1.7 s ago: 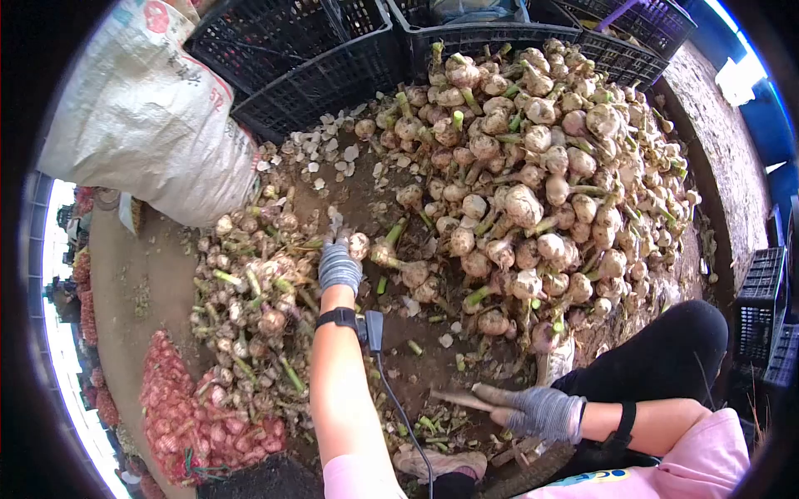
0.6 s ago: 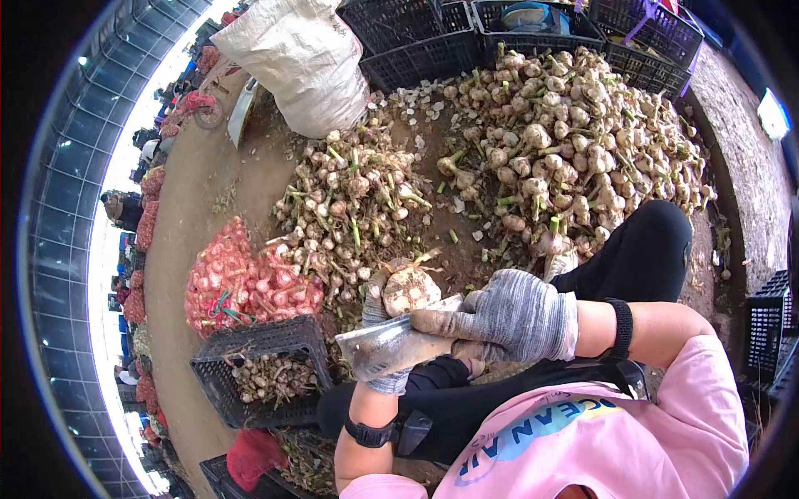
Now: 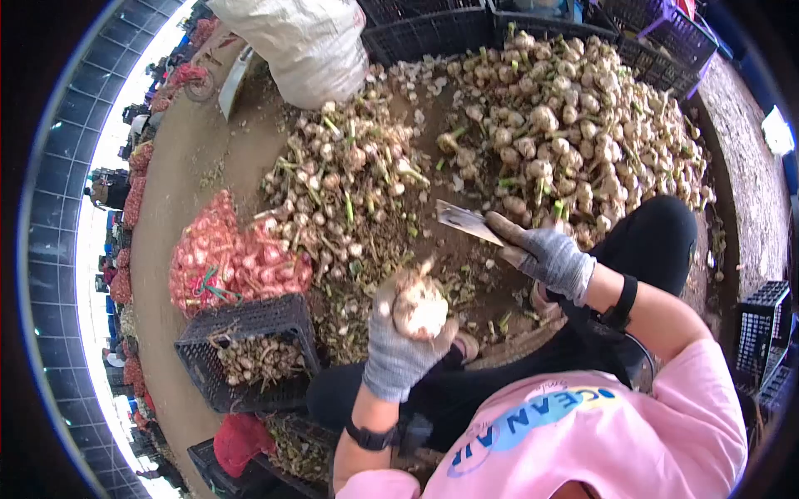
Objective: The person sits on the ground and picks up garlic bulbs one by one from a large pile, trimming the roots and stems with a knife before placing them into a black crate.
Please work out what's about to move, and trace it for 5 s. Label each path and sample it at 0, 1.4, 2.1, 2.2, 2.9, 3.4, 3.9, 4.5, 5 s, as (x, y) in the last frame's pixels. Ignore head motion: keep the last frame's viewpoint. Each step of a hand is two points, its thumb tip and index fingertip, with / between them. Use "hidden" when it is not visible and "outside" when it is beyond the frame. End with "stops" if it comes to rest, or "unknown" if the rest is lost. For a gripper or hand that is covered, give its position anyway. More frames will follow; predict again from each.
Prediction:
cleaver knife: (468, 222) (466, 246) (484, 62) (478, 55) (388, 30) (467, 40) (481, 67) (371, 228) (368, 259)
garlic bulb: hidden hidden hidden hidden hidden hidden (351, 196) (374, 208) (377, 240)
left hand: (456, 325)/(414, 279) (308, 258)/(320, 251) (529, 326)/(531, 331) (537, 341)/(541, 350) (475, 276)/(486, 281) (340, 139)/(321, 159) (360, 198)/(342, 193) (413, 231)/(406, 199) (409, 264)/(391, 235)
right hand: (503, 253)/(493, 220) (510, 299)/(494, 253) (510, 86)/(505, 120) (491, 69)/(487, 103) (397, 33)/(399, 65) (479, 52)/(471, 93) (496, 85)/(492, 98) (434, 247)/(393, 202) (425, 262)/(390, 231)

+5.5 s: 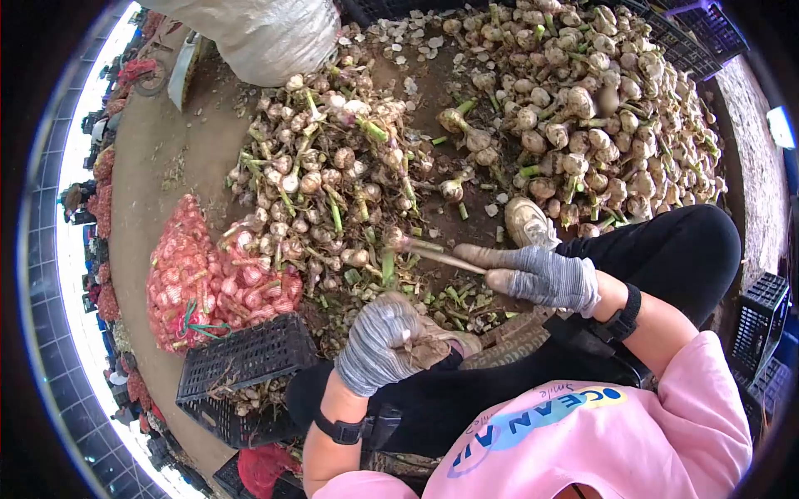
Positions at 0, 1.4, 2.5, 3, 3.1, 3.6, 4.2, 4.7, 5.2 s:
cleaver knife: (443, 258) (435, 252) (431, 335) (431, 321) (424, 320) (476, 202) (445, 212) (419, 335) (468, 236)
garlic bulb: hidden (403, 229) (434, 286) (439, 280) (439, 277) (414, 279) (470, 305) (414, 281) (365, 290)
left hand: (446, 346)/(428, 329) (381, 232)/(406, 226) (480, 322)/(471, 275) (483, 318)/(473, 282) (489, 332)/(485, 296) (456, 283)/(404, 248) (468, 302)/(468, 268) (444, 304)/(414, 268) (383, 309)/(363, 262)
right hand: (491, 283)/(465, 250) (489, 281)/(464, 234) (497, 340)/(459, 306) (494, 320)/(460, 290) (487, 330)/(451, 292) (503, 244)/(494, 214) (496, 282)/(479, 210) (490, 345)/(449, 309) (526, 277)/(485, 246)

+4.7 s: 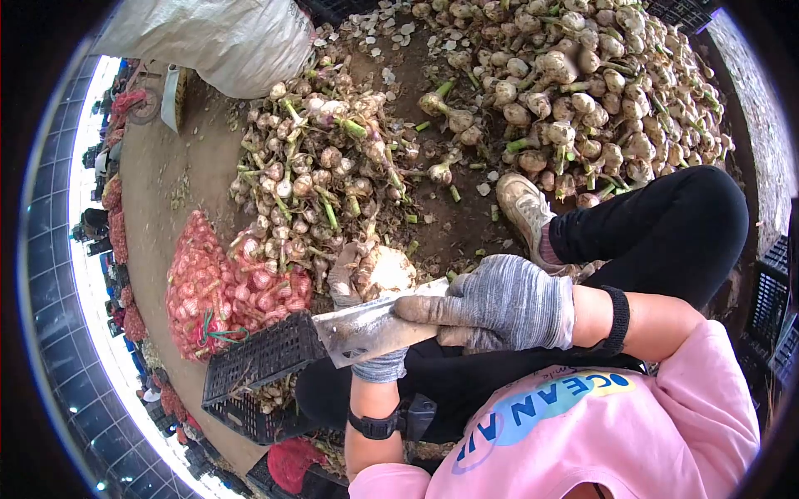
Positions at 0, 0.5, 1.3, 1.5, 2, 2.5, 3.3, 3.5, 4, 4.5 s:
cleaver knife: (375, 328) (416, 227) (479, 181) (494, 161) (422, 219) (367, 353) (395, 273) (397, 285) (432, 206) (433, 190)
garlic bulb: (383, 273) (320, 289) hidden hidden hidden hidden hidden hidden hidden hidden
garlic bulb: (439, 175) (439, 175) (441, 170) (441, 169) (389, 230) (380, 296) (390, 329) (390, 328) hidden hidden
left hand: (411, 295)/(385, 260) (334, 306)/(320, 263) (439, 150)/(435, 138) (445, 172)/(432, 163) (419, 244)/(388, 208) (443, 326)/(426, 277) (425, 340)/(402, 312) (421, 330)/(395, 328) (384, 139)/(370, 131) (384, 220)/(372, 201)
right hand: (452, 335)/(399, 301) (474, 264)/(442, 233) (493, 202)/(487, 198) (501, 188)/(498, 185) (464, 251)/(446, 222) (447, 360)/(389, 324) (450, 292)/(427, 263) (452, 293)/(435, 274) (457, 233)/(454, 224) (458, 210)/(455, 199)

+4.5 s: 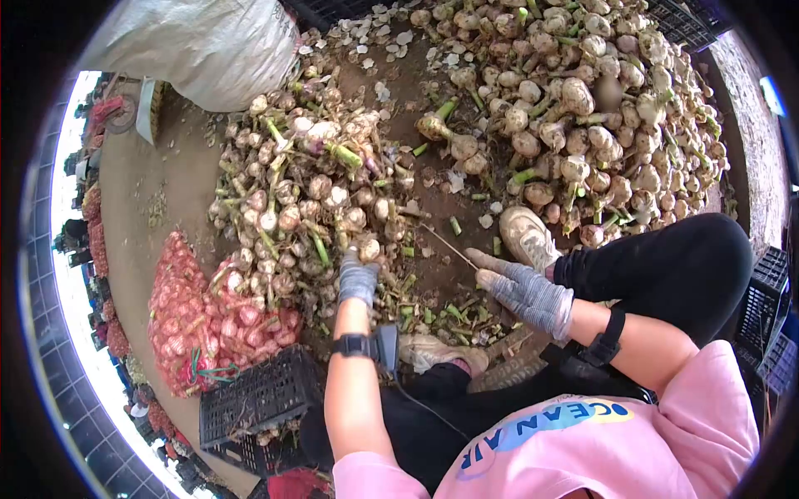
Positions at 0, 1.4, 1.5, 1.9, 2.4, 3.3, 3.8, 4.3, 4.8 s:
cleaver knife: (449, 247) (413, 409) (414, 406) (431, 302) (470, 298) (457, 246) (406, 398) (414, 421) (429, 289)
garlic bulb: (367, 248) (410, 352) (408, 346) (407, 386) (370, 393) hidden hidden hidden hidden
garlic bulb: (395, 231) (395, 231) (395, 231) (395, 231) (395, 231) (381, 279) (382, 331) (407, 356) (397, 375)
left hand: (382, 261)/(368, 238) (459, 375)/(439, 339) (457, 369)/(438, 338) (438, 395)/(406, 364) (398, 382)/(383, 379) (391, 287)/(380, 272) (395, 356)/(409, 323) (449, 369)/(432, 334) (433, 373)/(384, 341)
right hand: (480, 274)/(471, 254) (479, 394)/(434, 383) (480, 393)/(437, 382) (490, 340)/(467, 291) (500, 315)/(488, 290) (484, 271)/(476, 250) (474, 398)/(433, 370) (477, 407)/(433, 390) (486, 312)/(467, 268)

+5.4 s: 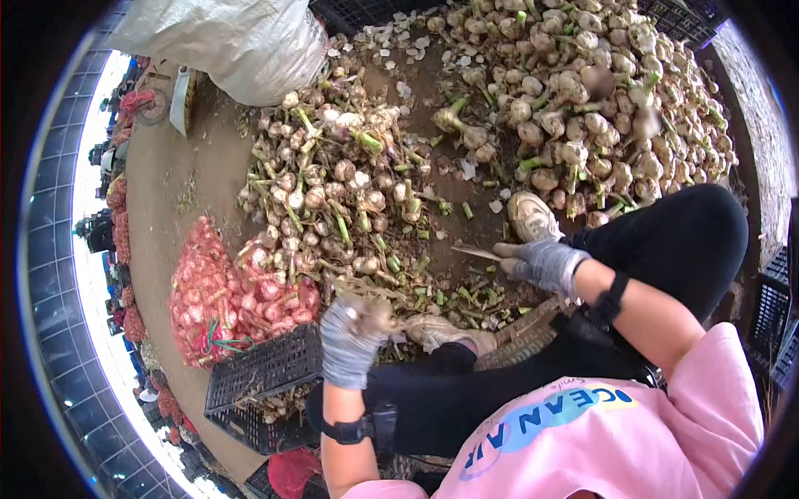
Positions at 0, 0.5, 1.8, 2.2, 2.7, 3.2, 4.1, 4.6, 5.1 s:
cleaver knife: (476, 253) (443, 241) (387, 357) (440, 221) (416, 287) (459, 255) (411, 234) (392, 367) (428, 249)
garlic bulb: hidden hidden (395, 297) (400, 331) (403, 342) (420, 234) hidden hidden hidden
garlic bulb: hidden hidden hidden hidden hidden hidden (361, 228) (398, 314) (347, 299)
left hand: (390, 301)/(383, 296) (337, 182)/(313, 175) (454, 336)/(424, 278) (442, 340)/(384, 289) (450, 359)/(426, 343) (396, 232)/(393, 224) (384, 229)/(363, 205) (446, 345)/(397, 288) (390, 295)/(351, 264)
right hand: (499, 268)/(494, 252) (470, 255)/(469, 243) (462, 362)/(411, 328) (490, 255)/(473, 209) (482, 307)/(448, 275) (475, 266)/(466, 252) (460, 262)/(443, 222) (467, 369)/(419, 332) (484, 292)/(457, 241)

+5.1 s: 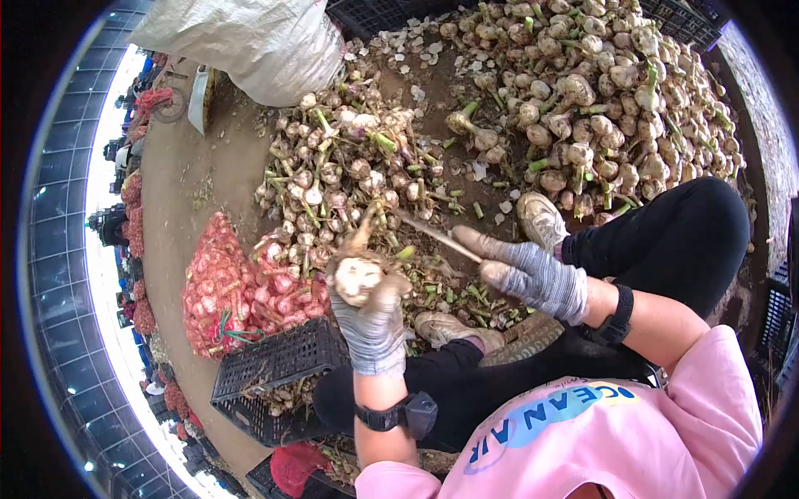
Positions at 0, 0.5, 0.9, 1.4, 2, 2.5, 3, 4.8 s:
cleaver knife: (434, 235) (467, 252) (462, 232) (451, 231) (397, 334) (419, 316) (436, 248) (449, 225)
garlic bulb: (358, 279) (324, 281) hidden hidden hidden hidden hidden hidden
garlic bulb: hidden hidden hidden (391, 243) (404, 289) (414, 285) (415, 299) hidden
left hand: (399, 276)/(363, 248) (320, 276)/(314, 241) (392, 202)/(381, 196) (397, 247)/(388, 238) (465, 328)/(429, 267) (452, 298)/(428, 267) (453, 296)/(398, 271) (387, 209)/(374, 206)
right hand: (486, 274)/(462, 229) (491, 280)/(486, 265) (479, 249)/(475, 245) (470, 247)/(470, 232) (465, 349)/(423, 302) (474, 315)/(438, 278) (477, 269)/(451, 240) (471, 246)/(466, 239)

